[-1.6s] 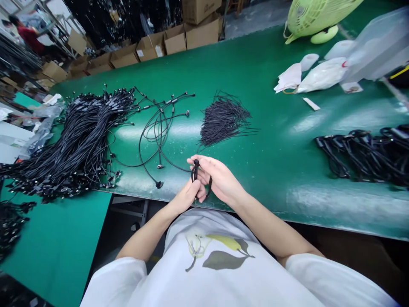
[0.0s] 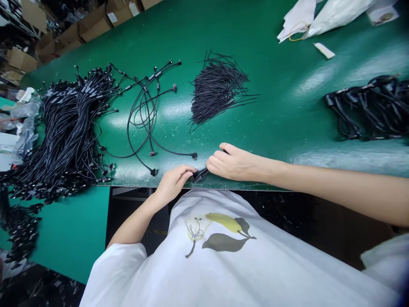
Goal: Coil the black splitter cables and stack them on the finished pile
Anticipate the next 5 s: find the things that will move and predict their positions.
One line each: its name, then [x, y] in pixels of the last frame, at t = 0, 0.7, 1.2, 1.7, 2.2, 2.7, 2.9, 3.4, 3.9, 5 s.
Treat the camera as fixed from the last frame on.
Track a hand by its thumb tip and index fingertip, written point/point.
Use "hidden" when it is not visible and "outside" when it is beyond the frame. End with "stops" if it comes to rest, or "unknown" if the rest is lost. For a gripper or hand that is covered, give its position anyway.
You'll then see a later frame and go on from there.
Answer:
black splitter cable: [200, 174] [203, 172] [203, 174] [196, 164] [182, 150] [196, 147] [194, 163] [190, 177] [190, 155] [198, 163]
left hand: [195, 175]/[198, 172] [203, 173]/[204, 176] [208, 178]/[206, 183] [197, 161]/[198, 170] [184, 152]/[189, 156] [197, 153]/[202, 146] [197, 159]/[204, 155] [202, 172]/[199, 174] [190, 148]/[199, 145] [196, 159]/[207, 158]
right hand: [211, 165]/[216, 165] [206, 169]/[210, 170] [212, 175]/[217, 176] [208, 144]/[201, 141] [223, 102]/[221, 106] [199, 162]/[196, 161] [196, 167]/[195, 164] [203, 171]/[208, 166] [193, 152]/[198, 155] [200, 158]/[202, 167]

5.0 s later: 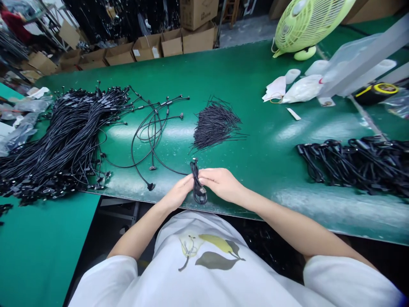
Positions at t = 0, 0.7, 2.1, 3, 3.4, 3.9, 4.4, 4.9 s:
black splitter cable: [151, 148] [151, 148] [151, 148] [177, 141] [157, 148] [155, 137] [173, 142] [165, 142]
left hand: [197, 179]/[206, 180] [203, 183]/[205, 182] [137, 159]/[139, 160] [142, 154]/[145, 150] [168, 158]/[175, 158] unknown
right hand: [201, 178]/[201, 187] [197, 186]/[201, 179] unknown

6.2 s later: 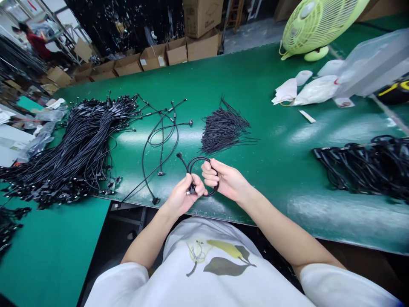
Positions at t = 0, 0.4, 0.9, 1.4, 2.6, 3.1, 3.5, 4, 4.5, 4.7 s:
black splitter cable: [198, 173] [203, 190] [212, 201] [219, 207] [191, 176] [195, 177] [209, 187] [210, 186] [209, 176] [208, 177]
left hand: [191, 171]/[197, 185] [212, 200]/[213, 196] [215, 200]/[223, 208] [224, 212]/[228, 217] [197, 176]/[197, 179] [199, 177]/[199, 183] [215, 194]/[216, 193] [208, 182]/[213, 191] [206, 181]/[208, 188] [206, 182]/[208, 187]
right hand: [210, 160]/[211, 170] [202, 177]/[198, 182] [204, 169]/[203, 176] [215, 175]/[213, 184] [198, 191]/[196, 192] [200, 196]/[196, 197] [206, 172]/[206, 180] [207, 171]/[208, 166] [212, 176]/[203, 160] [215, 171]/[204, 161]

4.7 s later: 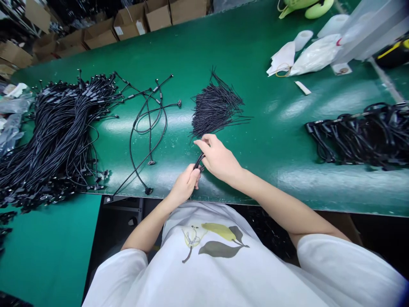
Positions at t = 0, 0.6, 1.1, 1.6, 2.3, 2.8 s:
black splitter cable: [199, 162] [202, 180] [196, 195] [202, 191] [201, 185] [199, 165]
left hand: [198, 168]/[201, 173] [207, 195]/[209, 188] [203, 184]/[204, 197] [204, 193]/[200, 203] [199, 186]/[199, 193] [193, 170]/[195, 177]
right hand: [207, 155]/[195, 146] [207, 166]/[206, 172] [204, 193]/[192, 184] [206, 192]/[210, 193] [207, 187]/[207, 187] [214, 114]/[210, 115]

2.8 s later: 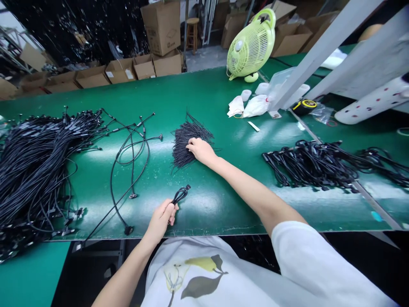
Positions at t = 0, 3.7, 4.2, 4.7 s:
black splitter cable: [179, 197] hidden hidden [227, 214]

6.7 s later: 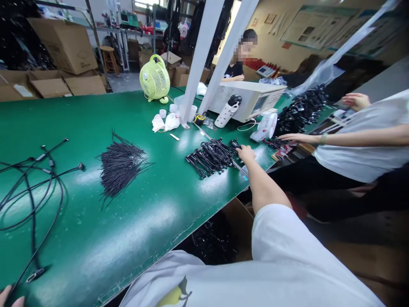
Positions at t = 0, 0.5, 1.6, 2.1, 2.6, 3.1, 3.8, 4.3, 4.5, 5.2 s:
black splitter cable: [10, 194] outside [92, 214] [99, 262] [110, 231] [110, 226] [123, 241] [129, 243] [130, 243] [121, 281]
right hand: [236, 147]/[240, 145] [172, 150]/[167, 144] [89, 209]/[103, 196] [125, 266]/[134, 256] [117, 208]/[122, 218] [122, 201]/[121, 218] [106, 222]/[118, 221] [107, 212]/[111, 215] [111, 209]/[113, 217] [135, 257]/[139, 254]

